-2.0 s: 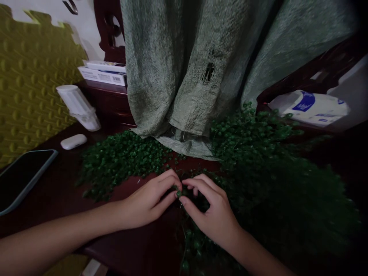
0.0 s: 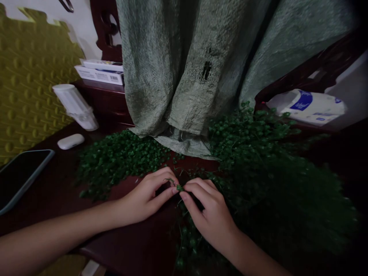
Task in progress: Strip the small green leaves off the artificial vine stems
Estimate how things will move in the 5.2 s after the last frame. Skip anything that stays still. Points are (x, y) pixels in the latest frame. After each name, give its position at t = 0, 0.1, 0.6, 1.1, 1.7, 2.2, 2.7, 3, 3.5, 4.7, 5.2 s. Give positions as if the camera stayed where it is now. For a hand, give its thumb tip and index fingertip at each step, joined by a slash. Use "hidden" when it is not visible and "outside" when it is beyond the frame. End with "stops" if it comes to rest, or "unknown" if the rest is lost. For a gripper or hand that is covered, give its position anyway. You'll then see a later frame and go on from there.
thin green artificial vine stem: (180, 193) (180, 193) (179, 195) (181, 199) (180, 196) (179, 195) (179, 194) (180, 194) (179, 195) (179, 203) (190, 205)
left hand: (177, 188)/(179, 193) (177, 189)/(179, 194) (180, 188)/(179, 194) (179, 195)/(181, 198) (176, 191)/(178, 197) (177, 190)/(178, 195) (177, 188)/(177, 194) (177, 188)/(177, 193) (177, 189)/(179, 194) (179, 198)/(180, 205) (176, 205)/(182, 210)
right hand: (184, 193)/(181, 197) (185, 193)/(182, 201) (188, 195)/(179, 191) (189, 195)/(183, 200) (188, 202)/(183, 196) (186, 193)/(179, 193) (182, 195)/(181, 196) (183, 195)/(180, 200) (180, 198)/(179, 191) (193, 200)/(191, 216) (206, 174)/(202, 172)

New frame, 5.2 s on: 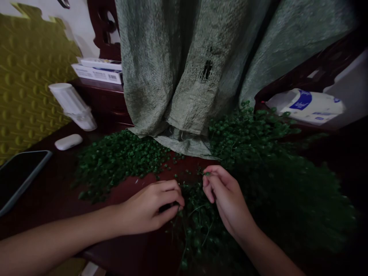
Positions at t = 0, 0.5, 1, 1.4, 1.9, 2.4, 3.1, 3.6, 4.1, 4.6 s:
thin green artificial vine stem: (191, 205) (186, 205) (181, 198) (182, 197) (180, 199) (178, 204) (178, 207) (177, 210) (178, 211) (181, 205)
left hand: (177, 206)/(184, 211) (182, 197)/(185, 203) (181, 193)/(181, 200) (180, 195)/(180, 198) (176, 195)/(177, 198) (172, 200)/(174, 201) (176, 202)/(174, 207) (177, 211)/(178, 213) (179, 212)/(177, 215) (178, 204)/(175, 213)
right hand: (207, 174)/(203, 172) (199, 181)/(198, 155) (181, 203)/(182, 193) (188, 195)/(184, 193) (185, 198)/(183, 199) (183, 201)/(181, 201) (184, 208)/(181, 209) (182, 209)/(183, 211) (183, 211)/(184, 213) (183, 208)/(184, 209)

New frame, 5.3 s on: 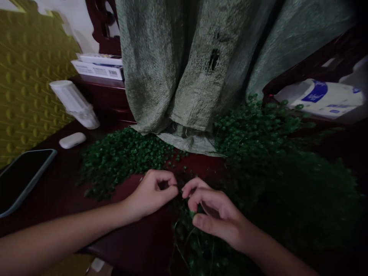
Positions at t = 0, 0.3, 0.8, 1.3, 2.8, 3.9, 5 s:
thin green artificial vine stem: (190, 207) (192, 193) (198, 194) (193, 188) (183, 203) (181, 211) (186, 205)
left hand: (177, 194)/(172, 203) (181, 195)/(178, 204) (176, 215)/(185, 224) (171, 183)/(180, 176) (181, 192)/(182, 202) (176, 203)/(176, 210) (178, 206)/(182, 211)
right hand: (189, 217)/(192, 217) (198, 191)/(202, 193) (206, 183)/(208, 186) (202, 166)/(192, 166) (189, 197)/(183, 199) (186, 204)/(184, 212) (195, 192)/(191, 196)

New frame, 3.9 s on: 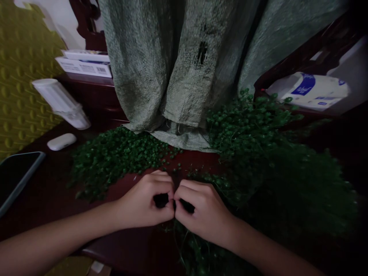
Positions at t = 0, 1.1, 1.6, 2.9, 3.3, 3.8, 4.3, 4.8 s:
thin green artificial vine stem: (175, 207) (180, 201) (184, 195) (175, 188) (172, 192) (177, 191) (177, 192) (176, 200)
left hand: (170, 199)/(170, 206) (172, 202)/(175, 207) (164, 165)/(160, 166) (180, 184)/(175, 188) (176, 185)/(174, 185) (179, 191)/(176, 190) (176, 189)/(176, 192) (173, 200)/(173, 202)
right hand: (180, 199)/(177, 207) (188, 187)/(185, 192) (194, 198)/(179, 182) (183, 186)/(175, 186) (181, 191)/(180, 191) (186, 190)/(180, 191) (185, 190)/(180, 196) (184, 197)/(179, 207)

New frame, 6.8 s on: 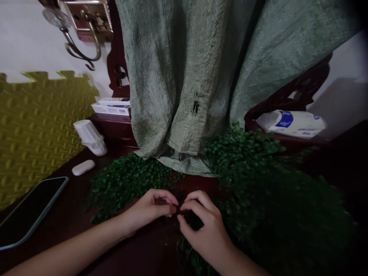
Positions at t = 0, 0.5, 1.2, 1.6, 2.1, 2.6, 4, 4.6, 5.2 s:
thin green artificial vine stem: (178, 214) (178, 217) (180, 219) (178, 216) (179, 221) (178, 225) (179, 212) (179, 214) (178, 218)
left hand: (179, 210)/(178, 208) (179, 215)/(179, 215) (180, 214)/(181, 215) (180, 211)/(180, 212) (180, 218)/(180, 217) (177, 222)/(177, 223) (180, 214)/(172, 207) (177, 213)/(175, 216) (172, 221)/(181, 227)
right hand: (186, 215)/(180, 215) (184, 217)/(177, 216) (183, 218)/(180, 221) (186, 213)/(178, 209) (184, 217)/(181, 226) (185, 219)/(181, 230) (186, 211)/(190, 218) (181, 214)/(179, 214) (181, 216)/(177, 215)

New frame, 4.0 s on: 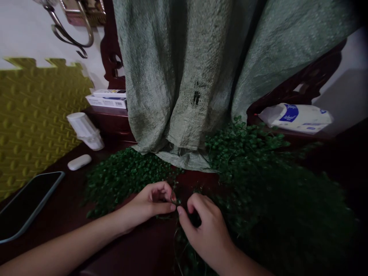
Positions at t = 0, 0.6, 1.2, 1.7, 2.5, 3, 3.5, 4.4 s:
thin green artificial vine stem: (177, 208) (177, 209) (176, 213) (178, 216) (176, 219) (177, 226) stops
left hand: (178, 209)/(170, 202) (176, 209)/(174, 211) (170, 217)/(179, 223) (171, 216)/(180, 216) (172, 214)/(177, 221) (171, 223)/(177, 231) (173, 224)/(176, 229) (174, 225)/(173, 225)
right hand: (184, 207)/(189, 214) (179, 210)/(177, 210) (179, 211)/(175, 210) (181, 216)/(178, 216) (181, 214)/(177, 221) (185, 222)/(183, 232) (185, 225)/(180, 234) (185, 229)/(181, 242)

